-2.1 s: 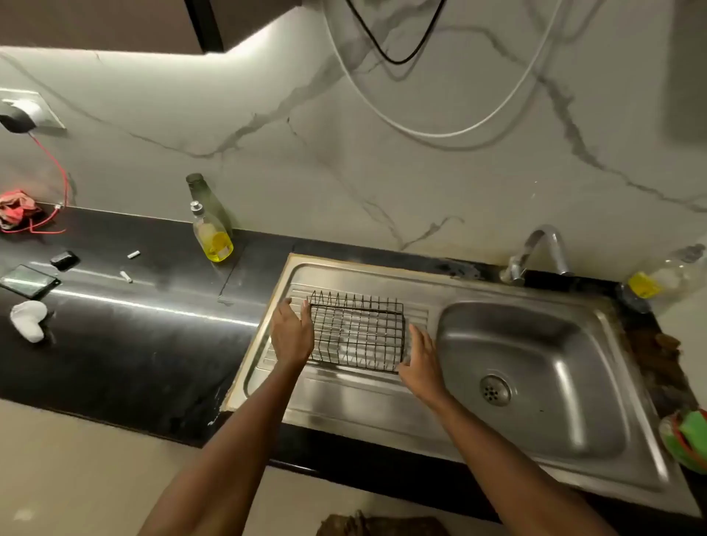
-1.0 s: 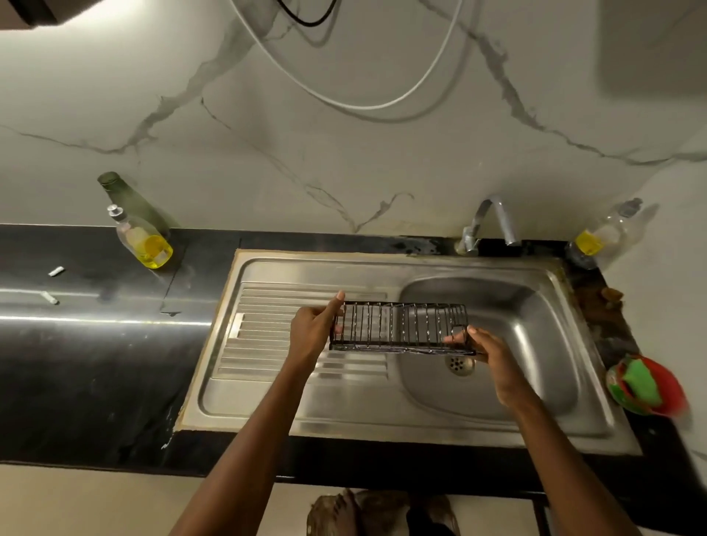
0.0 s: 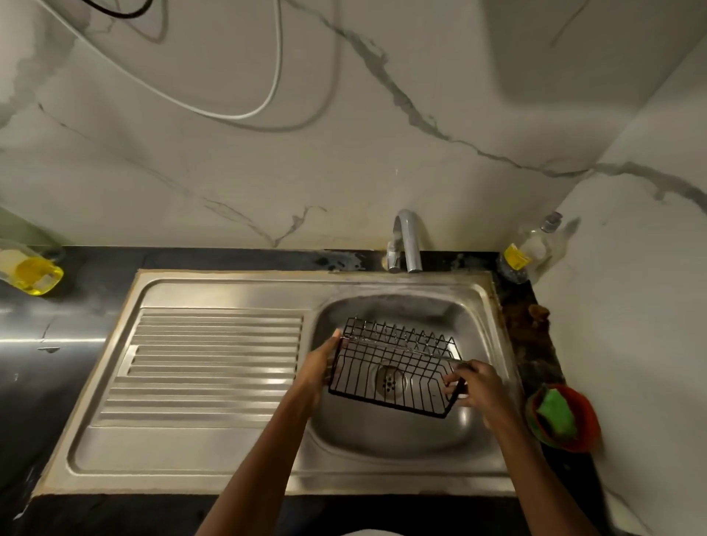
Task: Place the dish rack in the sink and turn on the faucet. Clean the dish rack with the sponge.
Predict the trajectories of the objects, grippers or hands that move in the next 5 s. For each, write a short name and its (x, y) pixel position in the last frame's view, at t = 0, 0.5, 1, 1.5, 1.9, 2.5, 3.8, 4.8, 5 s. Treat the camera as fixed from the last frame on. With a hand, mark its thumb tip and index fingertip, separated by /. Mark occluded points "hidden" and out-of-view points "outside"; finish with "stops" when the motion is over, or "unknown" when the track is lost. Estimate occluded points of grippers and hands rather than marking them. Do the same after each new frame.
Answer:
left hand: (338, 333)/(352, 347) (351, 353)/(348, 370) (349, 353)/(348, 368) (352, 343)/(348, 350) (401, 256)/(396, 255) (379, 264)/(378, 260) (454, 412)/(469, 415) (538, 421)/(533, 401) (531, 417)/(536, 403)
right hand: (454, 366)/(451, 367) (445, 357)/(444, 349) (439, 356)/(441, 344) (445, 362)/(454, 346) (435, 394)/(435, 382) (428, 395)/(425, 388) (556, 425)/(566, 415) (547, 408)/(553, 400) (545, 423)/(535, 402)

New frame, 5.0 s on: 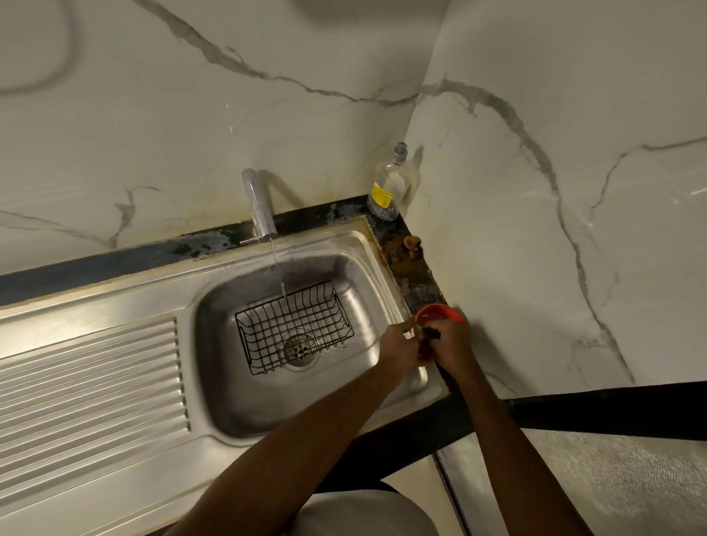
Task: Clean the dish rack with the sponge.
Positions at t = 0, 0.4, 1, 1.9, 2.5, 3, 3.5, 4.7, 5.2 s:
black wire dish rack: (294, 327) (294, 327) (294, 327) (296, 330) (285, 324) (275, 323) (284, 314) (284, 325) (286, 318)
green sponge: hidden (433, 316) (354, 303) (276, 273) (292, 271) (284, 283) (258, 315) (306, 304) (267, 313)
left hand: (418, 339)/(421, 325) (421, 336)/(420, 323) (276, 341)/(279, 340) (247, 347)/(248, 349) (266, 347)/(256, 349) (256, 324)/(252, 346) (237, 313)/(246, 340) (247, 328)/(249, 348) (253, 348)/(252, 348)
right hand: (431, 339)/(421, 324) (437, 320)/(440, 309) (356, 301)/(337, 293) (274, 274)/(263, 263) (291, 273)/(288, 261) (275, 290)/(276, 278) (253, 331)/(246, 306) (312, 315)/(303, 292) (281, 315)/(278, 301)

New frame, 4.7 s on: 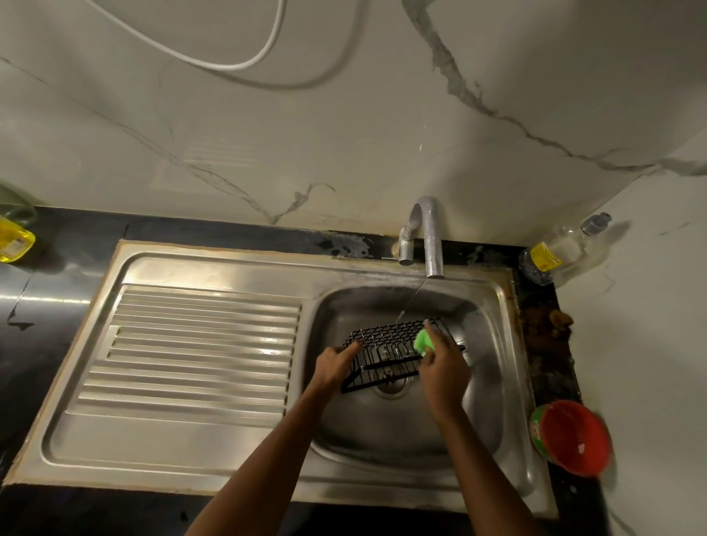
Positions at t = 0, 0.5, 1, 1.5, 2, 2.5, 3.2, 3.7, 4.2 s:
black wire dish rack: (395, 354) (402, 351) (408, 352) (410, 350) (414, 337) (418, 333) (411, 346) (409, 345) (409, 355)
green sponge: (423, 341) (385, 337) (385, 336) (373, 370) (366, 373) (377, 349) (401, 334) (381, 378) (392, 374)
left hand: (361, 342)/(356, 363) (363, 367)/(361, 365) (364, 373)/(364, 374) (367, 349)/(365, 366) (371, 349)/(371, 366) (366, 345)/(367, 361) (362, 358)/(364, 367) (352, 363)/(353, 373) (346, 361)/(346, 374)
right hand: (427, 357)/(427, 330) (400, 346)/(402, 331) (392, 348)/(394, 324) (384, 385)/(382, 357) (375, 394)/(371, 368) (388, 366)/(386, 343) (405, 338)/(412, 313) (403, 382)/(399, 363) (401, 395)/(396, 373)

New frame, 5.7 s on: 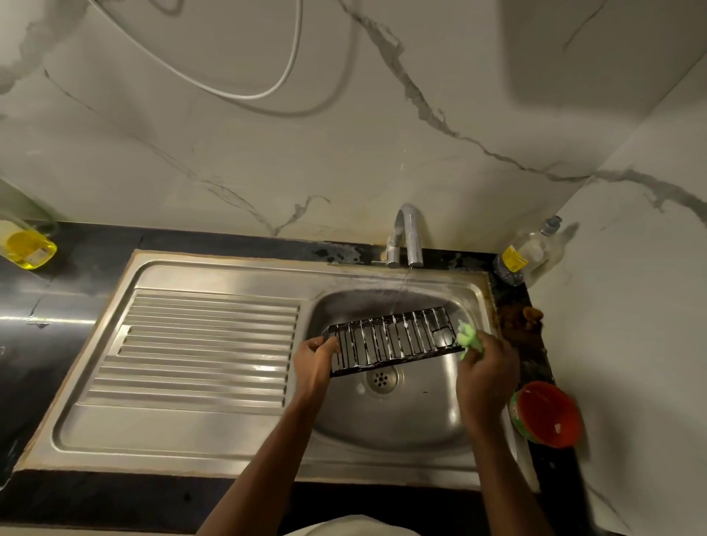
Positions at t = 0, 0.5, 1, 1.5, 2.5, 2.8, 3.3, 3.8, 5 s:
black wire dish rack: (392, 340) (403, 327) (397, 317) (399, 324) (377, 338) (377, 364) (369, 360) (389, 324) (386, 342)
green sponge: (468, 339) (363, 351) (352, 313) (352, 335) (420, 332) (412, 336) (398, 339) (396, 325) (391, 325)
left hand: (335, 340)/(333, 359) (350, 322)/(360, 347) (343, 316)/(356, 335) (349, 315)/(353, 347) (317, 317)/(328, 339) (348, 344)/(341, 351) (385, 352)/(384, 372) (373, 333)/(374, 339) (360, 344)/(361, 348)
right hand: (468, 355)/(471, 339) (378, 367)/(369, 344) (363, 331)/(358, 308) (361, 349)/(354, 327) (428, 338)/(426, 322) (419, 340)/(416, 328) (402, 348)/(397, 329) (396, 336)/(401, 320) (397, 338)/(397, 318)

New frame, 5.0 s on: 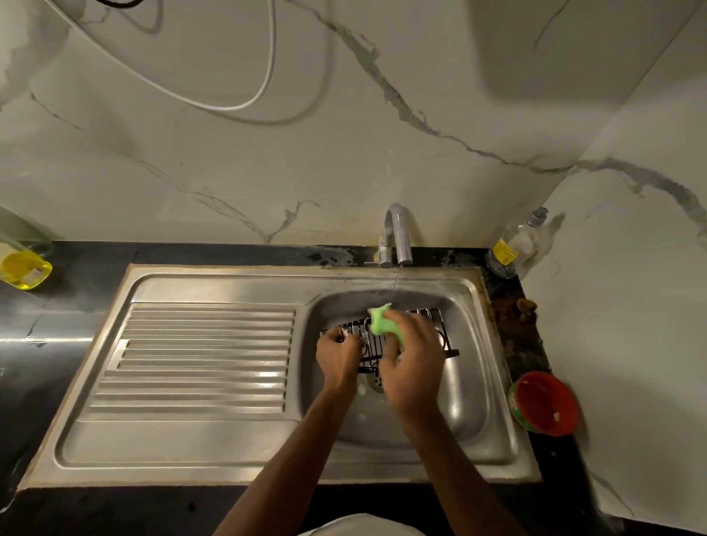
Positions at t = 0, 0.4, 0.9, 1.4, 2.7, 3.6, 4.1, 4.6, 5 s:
black wire dish rack: (381, 340) (379, 345) (387, 329) (382, 331) (386, 322) (380, 337) (380, 336) (379, 335) (375, 331)
green sponge: (383, 323) (426, 323) (381, 349) (391, 352) (379, 355) (398, 321) (399, 323) (427, 326) (425, 310)
left hand: (356, 344)/(357, 348) (353, 349)/(355, 346) (349, 343)/(349, 341) (346, 342)/(347, 339) (340, 339)/(340, 337) (343, 338)/(346, 336) (344, 340)/(346, 336) (343, 335)/(347, 332) (328, 337)/(341, 332)
right hand: (389, 335)/(389, 315) (421, 334)/(425, 314) (396, 358)/(368, 342) (405, 367)/(383, 345) (381, 367)/(376, 338) (398, 335)/(397, 308) (398, 333)/(399, 308) (428, 332)/(427, 319) (419, 309)/(421, 299)

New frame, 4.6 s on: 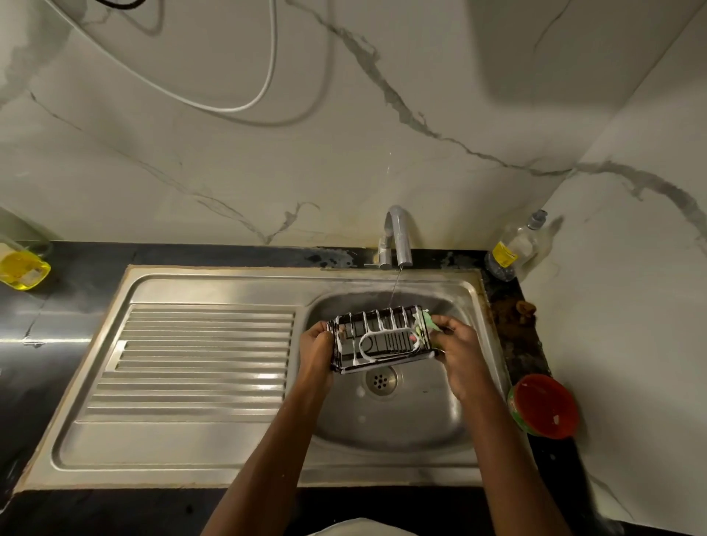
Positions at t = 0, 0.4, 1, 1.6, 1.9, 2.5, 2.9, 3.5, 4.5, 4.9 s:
black wire dish rack: (379, 337) (375, 333) (363, 318) (364, 330) (362, 333) (371, 320) (379, 330) (378, 331) (385, 339) (388, 325)
green sponge: (428, 328) (425, 312) (381, 292) (372, 302) (370, 309) (406, 298) (385, 305) (403, 330) (398, 344) (421, 346)
left hand: (343, 336)/(347, 333) (328, 338)/(341, 333) (346, 315)/(342, 323) (345, 336)/(344, 345) (348, 325)/(347, 339) (342, 315)/(340, 339) (351, 327)/(347, 344) (352, 330)/(343, 348) (358, 328)/(346, 349) (341, 319)/(345, 333)
right hand: (428, 334)/(427, 321) (419, 311)/(421, 301) (379, 294)/(382, 285) (365, 306)/(370, 294) (370, 308)/(371, 297) (405, 303)/(407, 282) (391, 310)/(389, 288) (401, 336)/(401, 314) (399, 350)/(396, 327) (419, 352)/(420, 327)

